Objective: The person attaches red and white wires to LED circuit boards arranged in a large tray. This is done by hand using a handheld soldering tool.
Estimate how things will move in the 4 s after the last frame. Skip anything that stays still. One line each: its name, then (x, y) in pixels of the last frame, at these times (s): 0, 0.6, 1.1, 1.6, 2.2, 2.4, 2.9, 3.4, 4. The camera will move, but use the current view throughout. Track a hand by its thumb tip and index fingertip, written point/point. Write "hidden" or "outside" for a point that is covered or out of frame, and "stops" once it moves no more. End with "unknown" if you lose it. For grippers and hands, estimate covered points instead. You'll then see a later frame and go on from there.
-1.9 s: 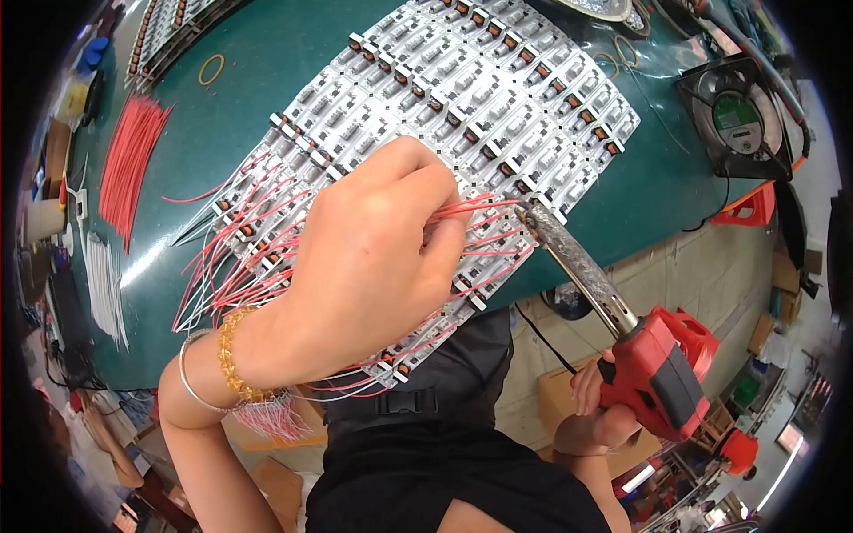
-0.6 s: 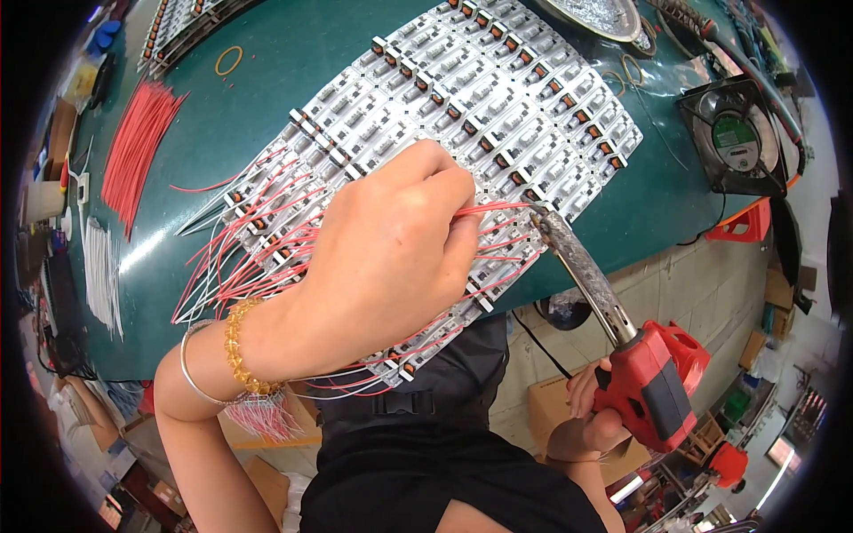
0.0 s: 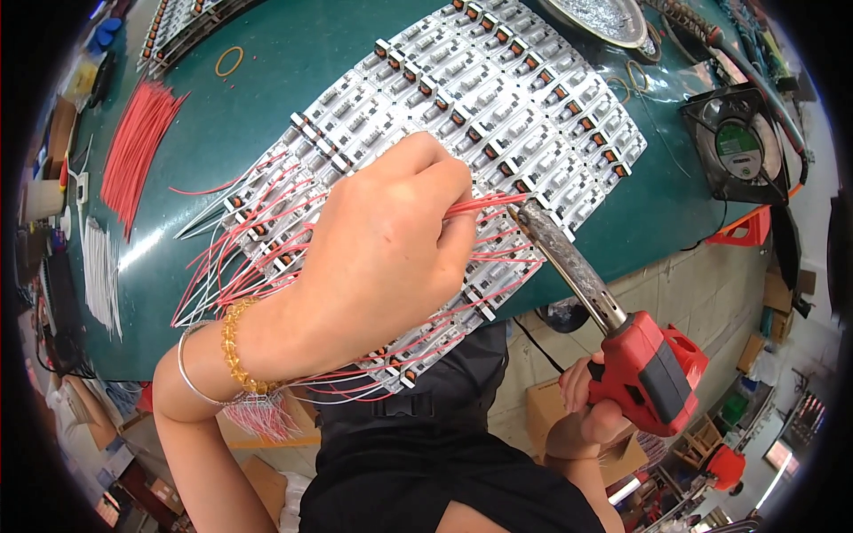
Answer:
red soldering gun: (629, 349) (630, 367) (655, 353) (635, 345) (623, 335) (607, 342) (611, 342) (662, 343) (708, 269)
small bunch of red wires: (464, 207) (468, 203) (494, 231) (439, 175) (444, 194) (439, 197) (442, 196) (445, 194) (406, 168)
left hand: (458, 206)/(449, 205) (464, 208)/(453, 203) (469, 234)/(471, 228) (425, 187)/(424, 177) (420, 204)/(418, 197) (414, 205)/(412, 198) (415, 204)/(413, 199) (425, 200)/(417, 195) (414, 170)/(397, 173)
right hand: (607, 422)/(595, 363) (573, 432)/(581, 406) (629, 422)/(618, 329) (611, 424)/(601, 323) (594, 419)/(594, 360) (561, 413)/(579, 375) (574, 400)/(571, 378) (641, 395)/(602, 365) (686, 347)/(671, 257)

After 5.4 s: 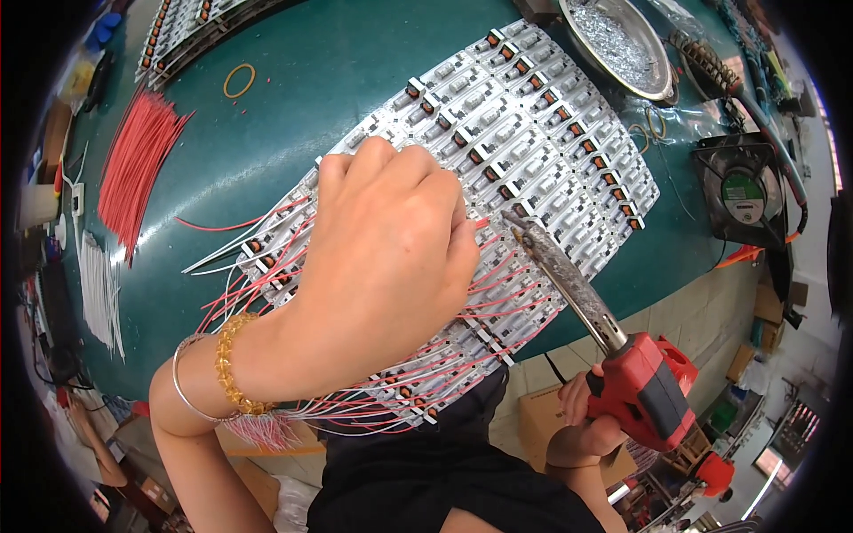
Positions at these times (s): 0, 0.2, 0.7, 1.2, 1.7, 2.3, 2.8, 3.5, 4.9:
red soldering gun: (624, 362) (617, 360) (619, 362) (614, 356) (629, 356) (616, 345) (621, 346) (625, 340) (660, 325)
small bunch of red wires: (477, 225) (479, 223) (478, 223) (475, 223) (485, 221) (461, 203) (460, 202) (460, 192) hidden
left hand: (450, 222)/(440, 229) (452, 220)/(441, 227) (450, 221)/(439, 227) (452, 222)/(437, 226) (458, 221)/(461, 211) (438, 206)/(432, 201) (436, 208)/(435, 205) (439, 204)/(428, 193) (306, 136)/(295, 100)
right hand: (604, 439)/(591, 385) (607, 436)/(587, 388) (597, 439)/(574, 396) (593, 431)/(584, 361) (612, 432)/(589, 338) (589, 440)/(591, 354) (588, 428)/(590, 345) (602, 421)/(591, 324) (634, 403)/(630, 316)

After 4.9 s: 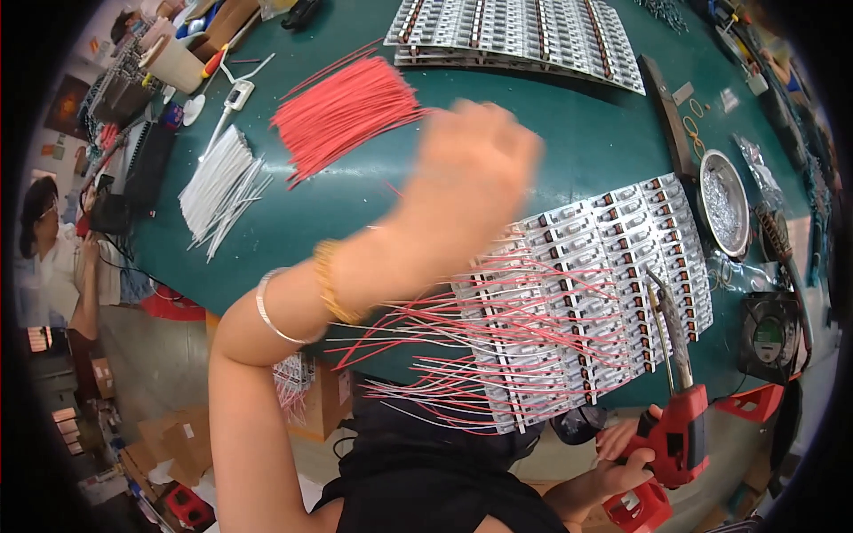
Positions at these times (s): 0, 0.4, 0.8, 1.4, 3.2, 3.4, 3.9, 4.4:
red soldering gun: (682, 406) (671, 408) (673, 404) (656, 395) (650, 399) (667, 402) (674, 360) (666, 351)
small bunch of red wires: hidden (372, 118) (504, 187) (562, 252) (561, 237) (563, 238) (546, 226) (546, 228)
left hand: (508, 182)/(516, 154) (373, 115)/(360, 116) (507, 191)/(505, 184) (576, 255)/(563, 256) (574, 236)/(560, 235) (575, 236)/(561, 235) (570, 225)/(561, 221) (569, 224)/(553, 227)
right hand: (651, 459)/(661, 400) (637, 460)/(649, 397) (640, 454)/(645, 388) (638, 456)/(623, 397) (608, 443)/(619, 413) (649, 452)/(646, 415) (667, 425)/(654, 372) (656, 419)/(643, 378)

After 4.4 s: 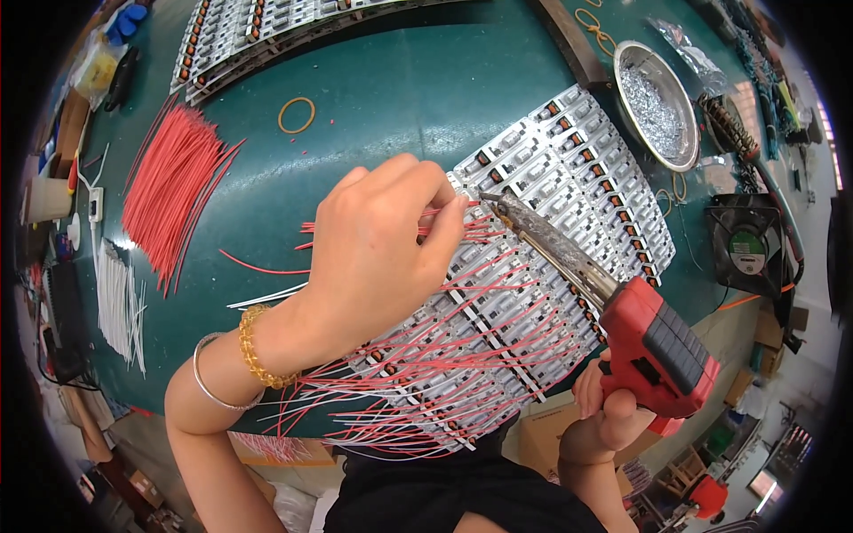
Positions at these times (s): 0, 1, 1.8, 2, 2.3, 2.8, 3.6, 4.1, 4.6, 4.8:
red soldering gun: (629, 313) (649, 321) (621, 284) (629, 288) (648, 307) (677, 341) (665, 339) stops
small bunch of red wires: (426, 221) (424, 216) (427, 200) (429, 200) (431, 199) (208, 188) hidden hidden hidden hidden
small bunch of white wires: hidden hidden hidden hidden hidden hidden (134, 285) (142, 302) (115, 325) (92, 345)
left hand: (455, 204)/(434, 217) (462, 208)/(455, 201) (446, 189)/(424, 192) (450, 186)/(429, 192) (450, 186)/(430, 191) (228, 193)/(222, 190) (135, 311)/(128, 290) (143, 319)/(134, 299) (118, 312)/(121, 303) (78, 330)/(84, 318)
right hand: (628, 407)/(609, 342) (641, 415)/(629, 336) (604, 388)/(611, 326) (597, 388)/(608, 326) (607, 400)/(624, 322) (652, 425)/(642, 339) (647, 411)/(638, 338) stops

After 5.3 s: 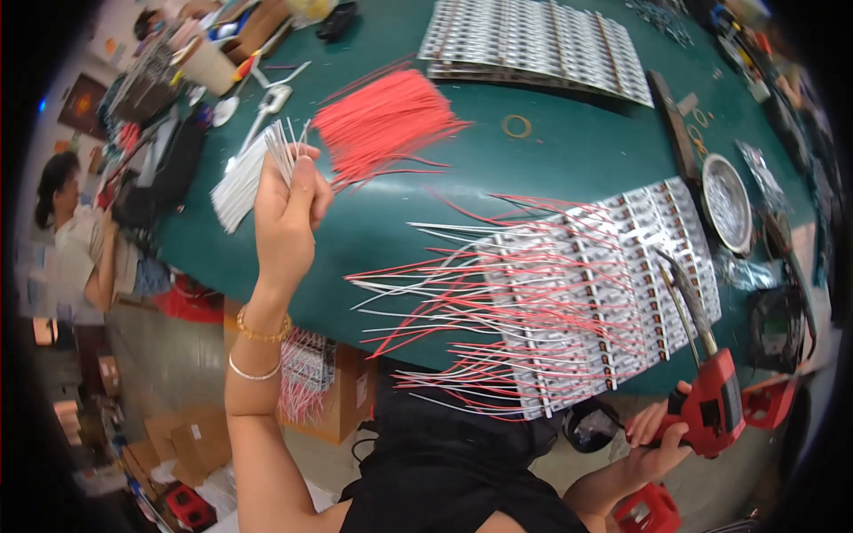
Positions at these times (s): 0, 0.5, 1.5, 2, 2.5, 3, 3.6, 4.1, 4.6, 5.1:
red soldering gun: (710, 373) (702, 325) (726, 342) (689, 304) (688, 300) (721, 324) (777, 323) (692, 357) (680, 339) (693, 351)
small bunch of white wires: (291, 163) (571, 171) (576, 190) (574, 192) (574, 192) (578, 190) (576, 160) (582, 196) (576, 209) (576, 209)
left hand: (301, 152)/(320, 152) (586, 196)/(568, 191) (581, 204)/(565, 198) (582, 204)/(564, 197) (582, 206)/(567, 199) (584, 206)/(567, 198) (578, 167)/(563, 180) (590, 206)/(573, 197) (587, 219)/(570, 211) (585, 219)/(571, 210)
right hand: (686, 433)/(686, 379) (675, 392)/(685, 341) (703, 398)/(702, 367) (675, 362)/(670, 343) (682, 356)/(673, 330) (709, 384)/(710, 345) (755, 356)/(754, 332) (684, 408)/(666, 377) (655, 399)/(657, 371) (682, 402)/(671, 367)

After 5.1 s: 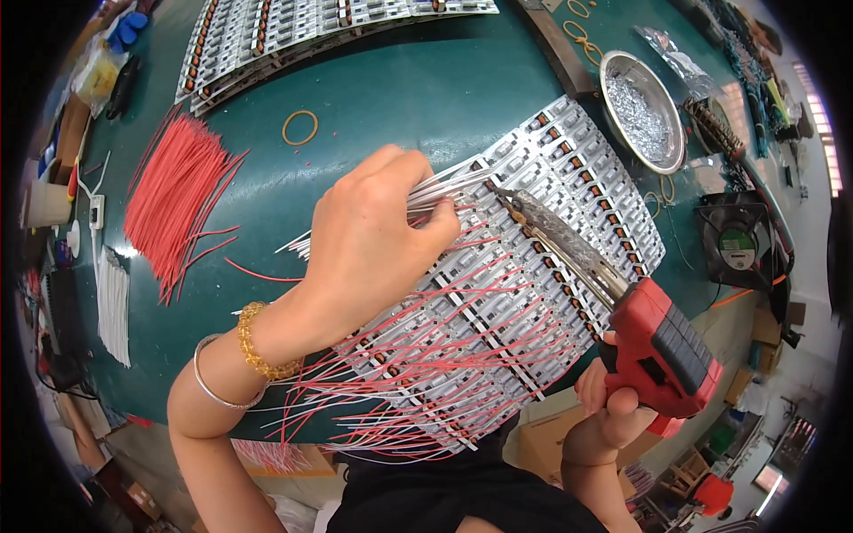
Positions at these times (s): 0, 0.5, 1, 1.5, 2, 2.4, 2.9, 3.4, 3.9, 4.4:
red soldering gun: (637, 313) (629, 325) (621, 321) (630, 328) (651, 352) (644, 346) (648, 347) (622, 339) (633, 350) (643, 363)
small bunch of white wires: (421, 196) (432, 197) (449, 203) (450, 201) (402, 149) (424, 182) (400, 176) (462, 211) (470, 218) (463, 216)
left hand: (438, 205)/(414, 201) (461, 211)/(439, 206) (456, 210)/(441, 201) (459, 209)/(440, 201) (426, 174)/(405, 174) (435, 197)/(431, 180) (434, 191)/(420, 183) (465, 228)/(451, 216) (468, 231)/(455, 215) (479, 237)/(471, 229)
right hand: (633, 394)/(616, 326) (627, 415)/(609, 338) (592, 409)/(602, 354) (612, 415)/(616, 346) (634, 426)/(618, 350) (630, 424)/(612, 345) (633, 424)/(614, 347) (618, 424)/(593, 354) (613, 431)/(609, 360) (626, 436)/(614, 360)

